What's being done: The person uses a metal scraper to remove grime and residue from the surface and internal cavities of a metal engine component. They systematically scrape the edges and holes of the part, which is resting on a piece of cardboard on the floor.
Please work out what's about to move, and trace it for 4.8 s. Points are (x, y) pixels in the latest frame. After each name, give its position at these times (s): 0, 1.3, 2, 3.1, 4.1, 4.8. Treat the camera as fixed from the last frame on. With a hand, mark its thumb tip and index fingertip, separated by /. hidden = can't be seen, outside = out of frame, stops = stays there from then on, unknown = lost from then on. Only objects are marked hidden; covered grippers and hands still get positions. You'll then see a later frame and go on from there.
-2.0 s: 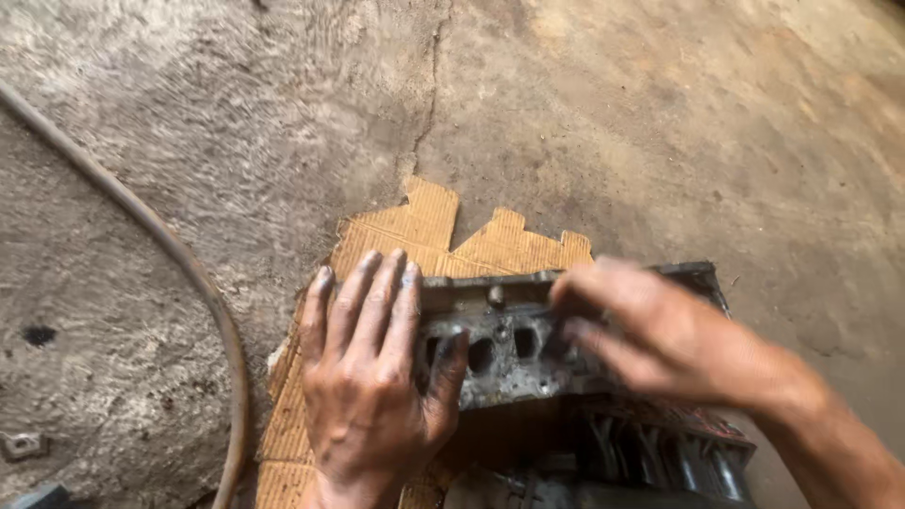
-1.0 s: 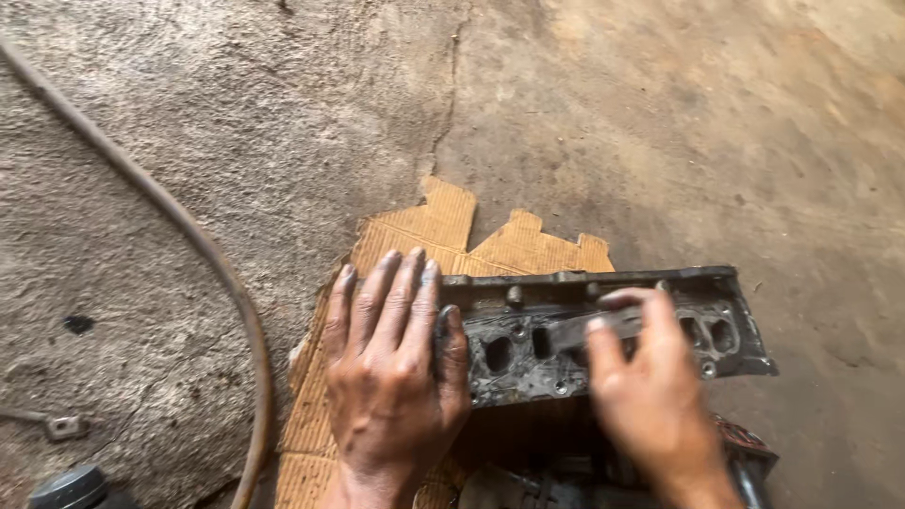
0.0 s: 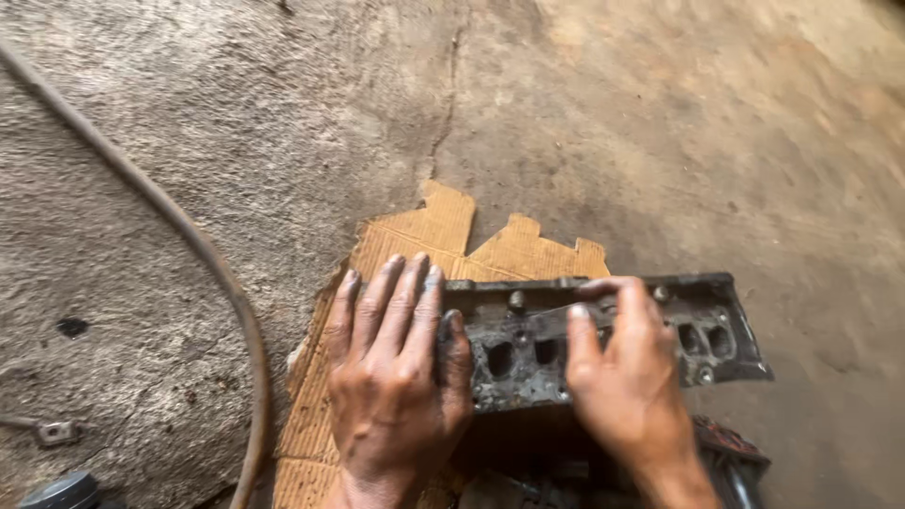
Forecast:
flat metal scraper blade: (563, 321) (559, 376) (584, 354) (585, 275) hidden (504, 285)
left hand: (455, 316)/(429, 269) (456, 317)/(428, 266) (454, 332)/(417, 268) (420, 306)/(357, 264) (419, 314)/(363, 279) (418, 309)/(356, 263)
right hand: (570, 316)/(584, 296) (539, 389)/(531, 339) (600, 391)/(597, 346) (598, 261)/(600, 294) (563, 250)/(577, 289) (515, 260)/(510, 303)

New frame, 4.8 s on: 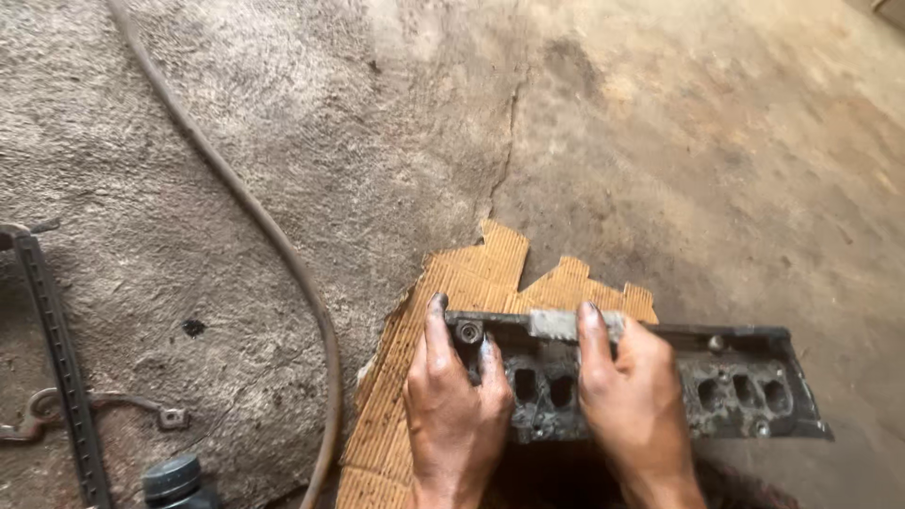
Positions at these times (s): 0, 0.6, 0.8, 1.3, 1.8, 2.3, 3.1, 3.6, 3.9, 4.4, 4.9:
flat metal scraper blade: (568, 327) (731, 334) (732, 334) (726, 324) (803, 330) (821, 335) (723, 326) (863, 313) (848, 379) (804, 406) (764, 431)
grey metal cylinder head: (615, 382) (612, 387) (617, 386) (610, 380) (623, 378) (629, 379) (597, 378) (609, 375) (594, 368) (618, 377) (600, 371)
left hand: (487, 343)/(434, 297) (482, 348)/(423, 288) (526, 372)/(511, 308) (554, 394)/(512, 309) (652, 429)/(577, 310) (690, 453)/(613, 303) (637, 444)/(584, 299) (634, 418)/(650, 304) (668, 433)/(635, 299) (690, 443)/(651, 314) (626, 397)/(614, 293)
right hand: (581, 305)/(573, 344) (746, 322)/(733, 349) (721, 328)/(710, 344) (744, 312)/(748, 355) (817, 319)/(815, 337) (832, 323)/(820, 334) (720, 319)/(721, 332) (862, 313)/(859, 320) (845, 388)/(834, 370) (822, 428)/(803, 427) (770, 470)/(757, 413)

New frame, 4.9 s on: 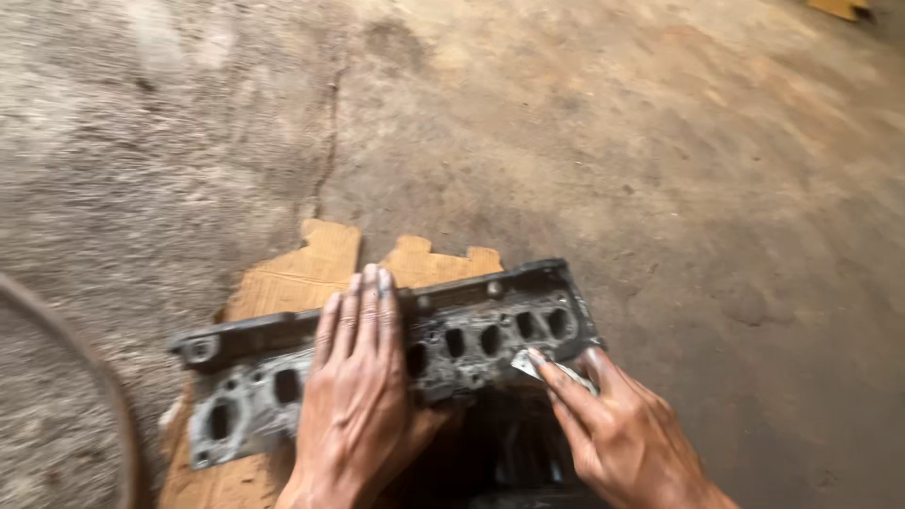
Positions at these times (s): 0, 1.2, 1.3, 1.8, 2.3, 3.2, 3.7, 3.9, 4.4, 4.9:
flat metal scraper blade: (552, 372) (475, 386) (473, 375) (511, 387) (534, 386) (554, 384) (537, 382) stops
left hand: (428, 375)/(375, 277) (427, 429)/(368, 287) (425, 425)/(373, 289) (424, 423)/(374, 284) (448, 420)/(374, 280) (446, 430)/(374, 285) (439, 434)/(377, 285) (445, 425)/(371, 282) stops
right hand: (560, 407)/(544, 356) (480, 401)/(445, 375) (484, 402)/(447, 375) (521, 400)/(483, 380) (547, 407)/(512, 375) (558, 414)/(535, 385) (560, 415)/(528, 397) (568, 405)/(535, 389) (564, 407)/(533, 392) (574, 401)/(541, 386)

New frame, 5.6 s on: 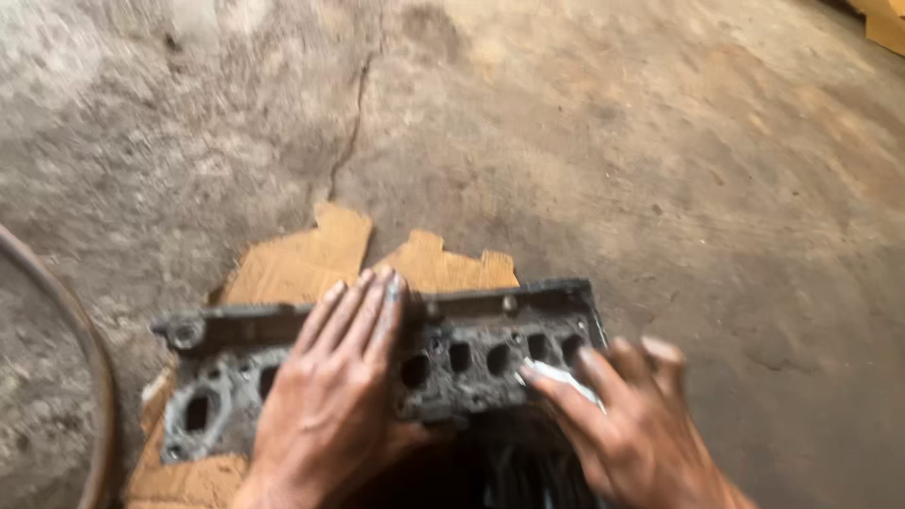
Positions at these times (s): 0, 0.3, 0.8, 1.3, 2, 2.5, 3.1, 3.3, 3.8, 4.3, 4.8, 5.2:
flat metal scraper blade: (561, 379) (555, 359) (525, 337) (571, 331) (531, 322) (537, 330) (517, 323) (473, 332) (584, 325) (599, 314) (559, 328) (566, 368)
grey metal cylinder head: (387, 368) (393, 368) (395, 368) (396, 366) (386, 374) (379, 377) (387, 363) (405, 354) (395, 362) (388, 358) stops
left hand: (449, 431)/(383, 278) (456, 434)/(387, 273) (442, 429)/(392, 285) (457, 433)/(396, 277) (443, 414)/(388, 289) (420, 401)/(380, 293) (396, 416)/(306, 274) (398, 419)/(327, 280) (384, 413)/(319, 286) (387, 414)/(323, 284) (384, 435)/(322, 288) (383, 402)/(321, 283)
right hand: (559, 419)/(540, 379) (541, 395)/(531, 353) (532, 382)/(516, 343) (568, 361)/(538, 337) (564, 352)/(546, 332) (550, 353)/(526, 337) (537, 355)/(501, 337) (512, 351)/(479, 340) (596, 356)/(565, 326) (622, 342)/(603, 323) (590, 365)/(571, 346) (564, 408)/(558, 370)

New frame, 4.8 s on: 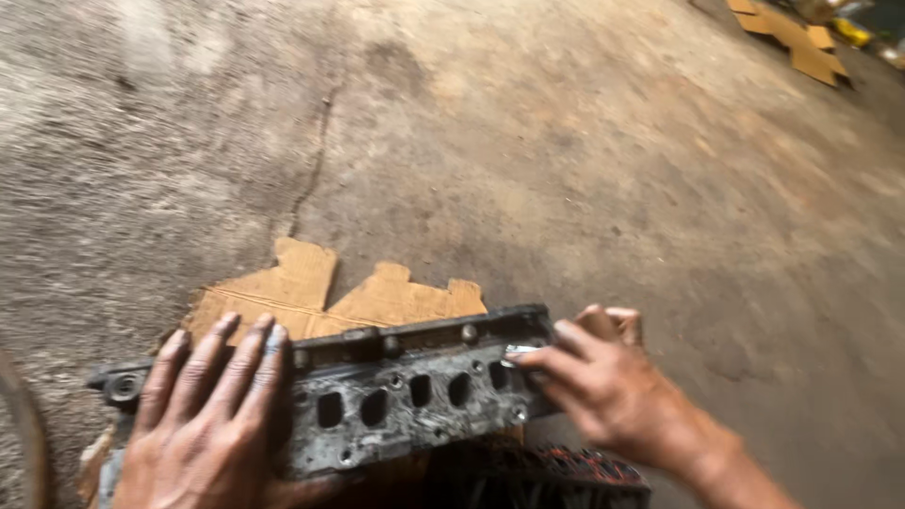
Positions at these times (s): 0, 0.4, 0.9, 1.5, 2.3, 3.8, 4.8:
flat metal scraper blade: (523, 352) (531, 392) hidden hidden (591, 312) (562, 323) (579, 365)
left hand: (340, 480)/(270, 328) (341, 442)/(272, 321) (348, 454)/(273, 325) (343, 461)/(276, 330) (346, 473)/(264, 325) (356, 464)/(281, 318) (371, 466)/(278, 315)
right hand: (555, 388)/(536, 369) (531, 435)/(524, 395) (549, 441)/(548, 397) (551, 410)/(553, 372) (585, 321)/(588, 323) (571, 340)/(556, 303) (587, 377)/(580, 344)

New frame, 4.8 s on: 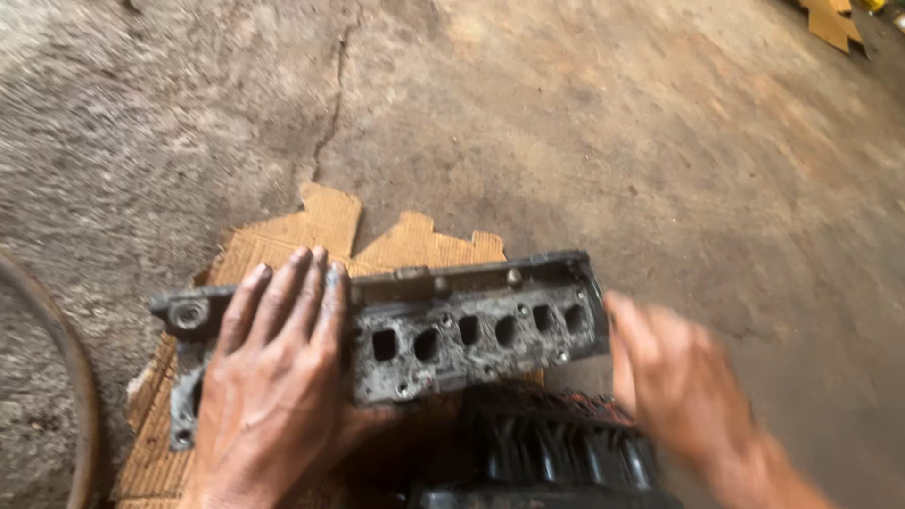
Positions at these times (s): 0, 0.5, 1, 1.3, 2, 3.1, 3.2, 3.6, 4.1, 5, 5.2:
flat metal scraper blade: (609, 325) (618, 347) (607, 354) (602, 353) (623, 346) (587, 341) (591, 346) (600, 327) (610, 305) (584, 285) (569, 287)
left hand: (408, 410)/(322, 260) (399, 405)/(328, 258) (407, 410)/(328, 258) (409, 403)/(327, 261) (410, 409)/(326, 255) (409, 412)/(329, 260) (413, 417)/(333, 256) (405, 405)/(339, 259) (404, 404)/(331, 258) (427, 403)/(401, 254) (421, 386)/(387, 242)
right hand: (618, 335)/(613, 304) (622, 353)/(623, 329) (621, 347)/(619, 349) (614, 347)/(619, 334) (622, 345)/(629, 312) (603, 331)/(601, 298) (588, 329)/(584, 298) (548, 353)/(539, 329) (615, 287)/(621, 270) (599, 311)/(594, 277) (578, 311)/(576, 278)

